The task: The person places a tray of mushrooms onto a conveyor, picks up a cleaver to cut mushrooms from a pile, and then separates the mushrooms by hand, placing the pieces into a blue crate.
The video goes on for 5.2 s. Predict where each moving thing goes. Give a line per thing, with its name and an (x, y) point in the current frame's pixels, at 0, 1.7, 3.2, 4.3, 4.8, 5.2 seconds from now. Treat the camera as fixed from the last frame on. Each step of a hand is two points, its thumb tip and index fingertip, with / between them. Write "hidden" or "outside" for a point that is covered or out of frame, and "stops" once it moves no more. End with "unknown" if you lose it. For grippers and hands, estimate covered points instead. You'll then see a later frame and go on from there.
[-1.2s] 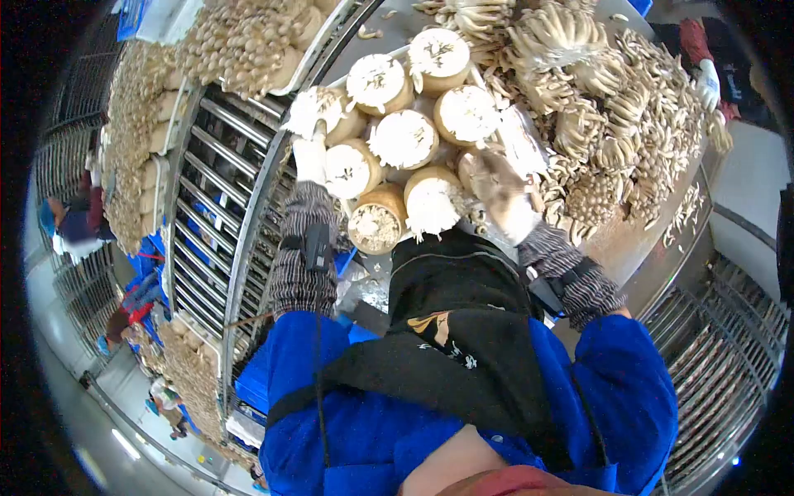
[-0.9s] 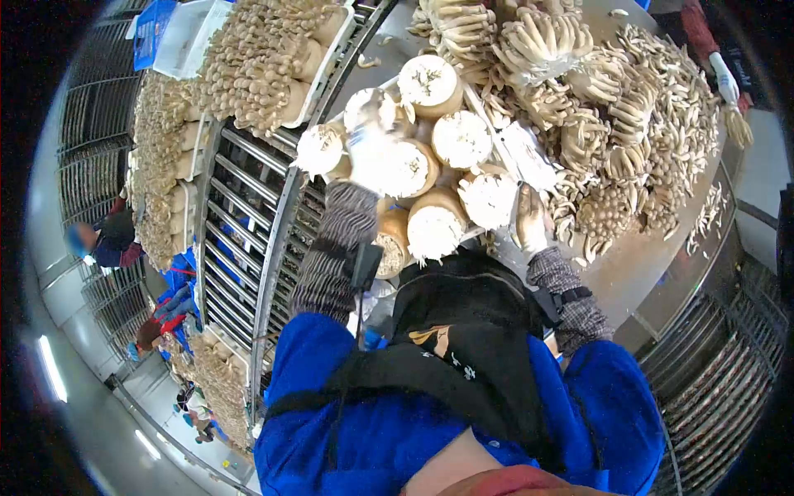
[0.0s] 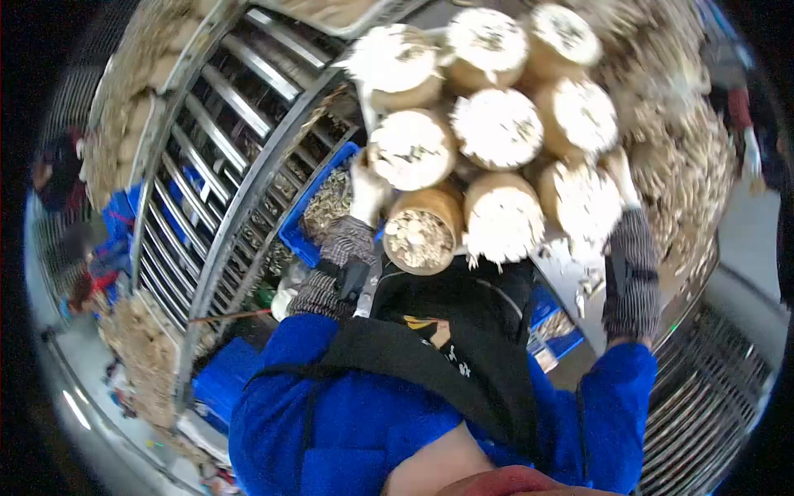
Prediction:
white tray of mushroom bottles: (486, 139) (251, 138) hidden hidden hidden hidden
left hand: (384, 149)/(384, 140) (315, 219)/(313, 213) (592, 147)/(587, 138) (429, 208)/(425, 214) (330, 231)/(320, 223) (529, 210)/(533, 175)
right hand: (589, 165)/(595, 162) (449, 260)/(454, 252) (603, 163)/(600, 158) (441, 207)/(425, 208) (413, 212)/(411, 211) (557, 195)/(563, 178)

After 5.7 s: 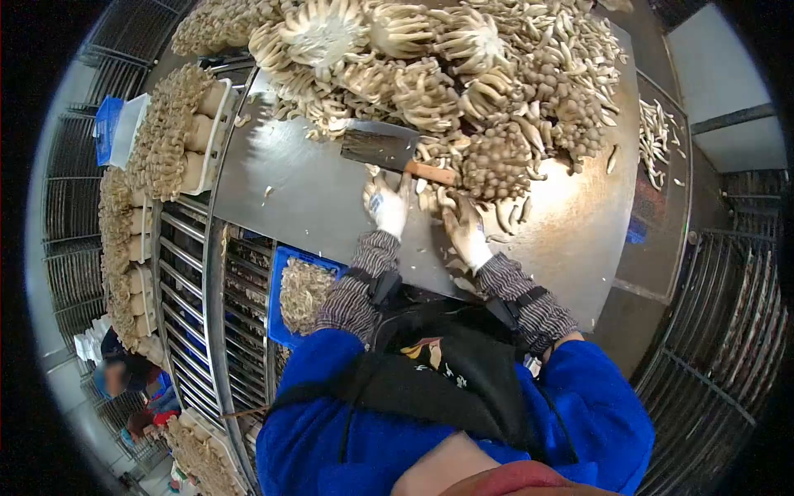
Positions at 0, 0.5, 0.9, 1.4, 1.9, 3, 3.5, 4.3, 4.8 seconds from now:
cleaver with wooden handle: (392, 153) (354, 180) (330, 204) stops
brown-capped mushroom cluster: (498, 164) (498, 164) (498, 164) (498, 164) (498, 164) (498, 164) (498, 164) (520, 244) (536, 250)
left hand: (409, 181)/(376, 173) (369, 195)/(336, 185) (348, 223)/(315, 209) (478, 215)/(476, 189) (450, 213)/(449, 201) (499, 230)/(495, 218) (546, 261)/(550, 242) (513, 238)/(517, 208) (511, 207)/(503, 204)
right hand: (448, 209)/(452, 193) (497, 233)/(506, 226) (467, 217)/(470, 197) (510, 208)/(507, 200) (600, 309)/(597, 308) (612, 305)/(615, 301) (567, 253)/(566, 241) (539, 242)/(530, 213) (547, 219)/(547, 208)

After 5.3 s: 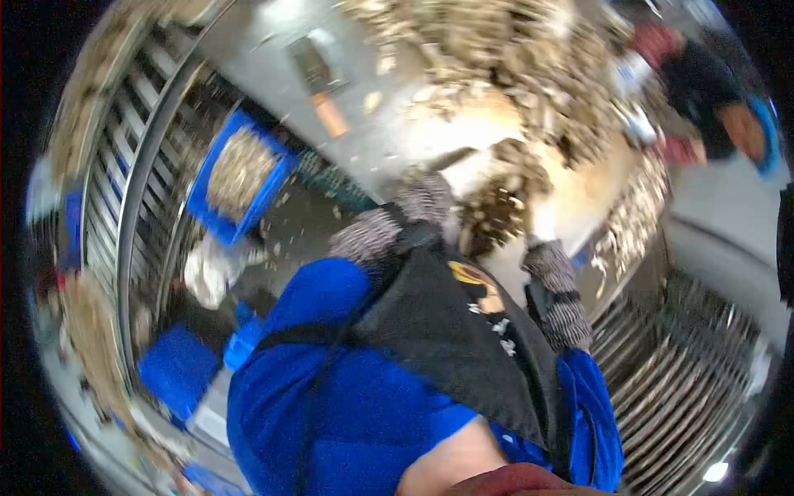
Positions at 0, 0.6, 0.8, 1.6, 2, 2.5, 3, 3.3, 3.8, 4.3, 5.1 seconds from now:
brown-capped mushroom cluster: (499, 208) (498, 207) (499, 207) (494, 214) (494, 214) (494, 214) (494, 214) (494, 214) (494, 214) (495, 211) (488, 234)
left hand: (506, 169)/(521, 169) (524, 171)/(528, 162) (516, 173)/(518, 169) (494, 143)/(483, 132) (476, 137)/(472, 124) (459, 140)/(452, 136) (473, 135)/(463, 127) (463, 171)/(463, 159) (467, 136)/(463, 120) (429, 221)/(455, 196) (504, 188)/(503, 187)
right hand: (532, 174)/(532, 162) (531, 190)/(533, 176) (544, 182)/(540, 171) (561, 179)/(552, 176) (522, 178)/(533, 178) (535, 187)/(535, 176) (534, 191)/(540, 169) (524, 200)/(528, 187) (533, 203)/(546, 182) (504, 204)/(509, 186) (514, 235)/(518, 219)

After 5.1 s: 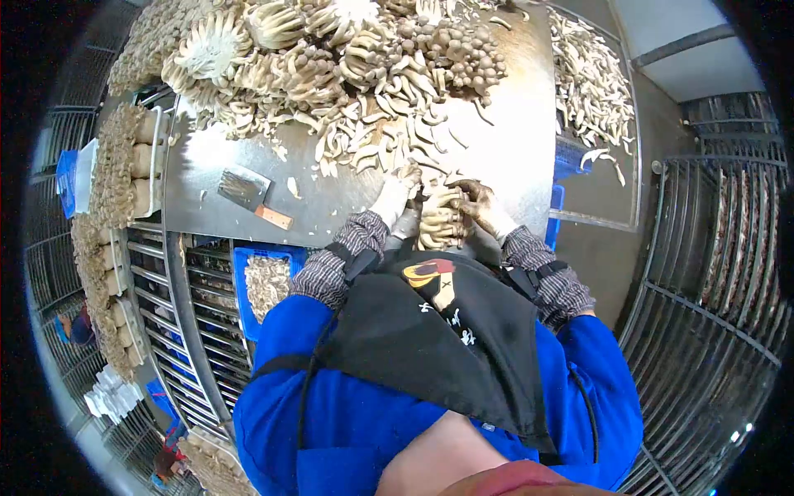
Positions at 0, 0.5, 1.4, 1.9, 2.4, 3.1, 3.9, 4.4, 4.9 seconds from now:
brown-capped mushroom cluster: (444, 216) (414, 211) (414, 211) (414, 211) (414, 211) (414, 211) (416, 190) (421, 199) (422, 216)
left hand: (420, 172)/(423, 171) (394, 154)/(386, 146) (385, 147)/(384, 140) (401, 147)/(402, 142) (382, 155)/(378, 145) (376, 157)/(362, 153) (395, 184)/(404, 173) (413, 202)/(418, 181) (394, 150)/(387, 142)
right hand: (458, 202)/(453, 186) (463, 171)/(458, 167) (472, 141)/(471, 135) (453, 141)/(454, 136) (449, 131)/(449, 117) (465, 164)/(468, 153) (423, 183)/(414, 165) (440, 185)/(438, 177) (459, 164)/(457, 157)

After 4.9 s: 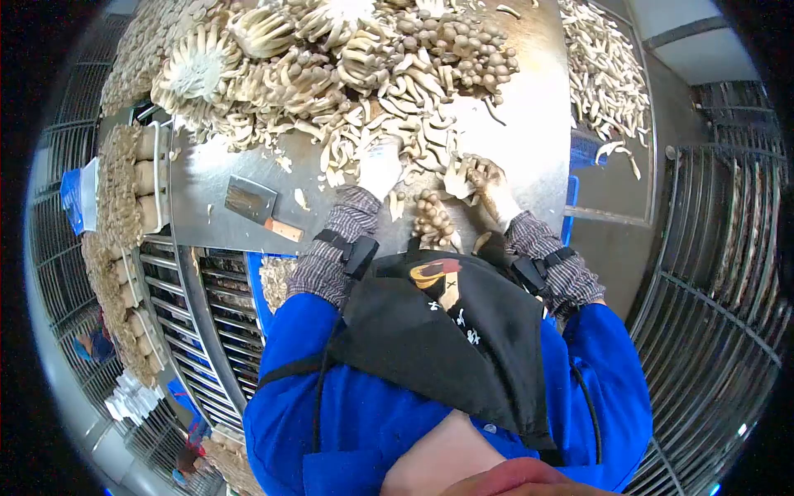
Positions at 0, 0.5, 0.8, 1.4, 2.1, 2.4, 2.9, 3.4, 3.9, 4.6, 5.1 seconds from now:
brown-capped mushroom cluster: (433, 221) (433, 221) (433, 221) (433, 221) (440, 211) (427, 214) (429, 241) stops
left hand: (401, 157)/(394, 148) (554, 222)/(554, 196) (488, 183)/(480, 164) (434, 179)/(428, 154) (431, 218)/(435, 192) (415, 181)/(416, 172) (420, 169)/(423, 164) (418, 155)/(406, 143) (414, 162)/(409, 155) (414, 177)/(413, 154) (432, 176)/(429, 156)
right hand: (471, 173)/(469, 164) (475, 193)/(472, 186) (493, 185)/(494, 174) (443, 167)/(441, 158) (437, 212)/(434, 190) (443, 193)/(443, 168) (448, 164)/(438, 163) (424, 178)/(429, 161) (442, 166)/(438, 164) (446, 160)/(439, 157) (423, 171)/(421, 166)

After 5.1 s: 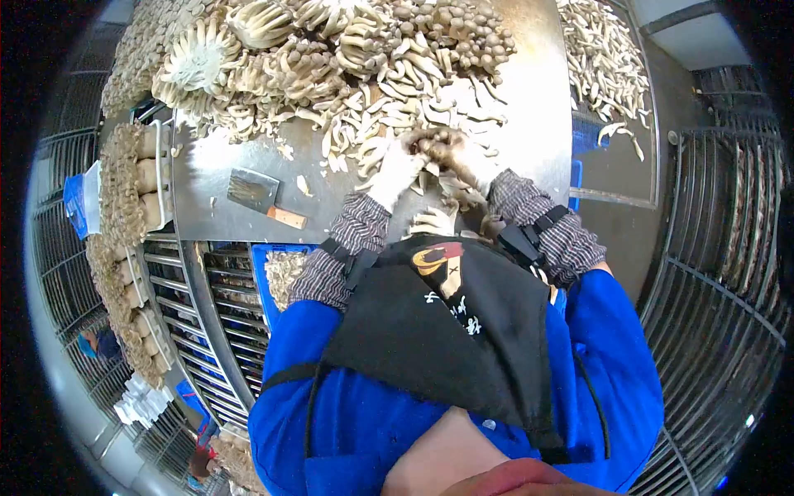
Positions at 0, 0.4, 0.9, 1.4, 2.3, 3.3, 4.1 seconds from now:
brown-capped mushroom cluster: (433, 222) (433, 222) (449, 219) hidden hidden hidden hidden
left hand: (433, 152)/(429, 133) (428, 177)/(435, 148) (437, 218)/(451, 205) (422, 223)/(436, 194) (379, 132)/(366, 101) (380, 128)/(369, 115) (412, 145)/(407, 136)
right hand: (424, 147)/(422, 144) (543, 172)/(538, 169) (495, 209)/(497, 202) (458, 186)/(468, 178) (440, 145)/(445, 151) (475, 171)/(464, 156) (440, 150)/(440, 155)

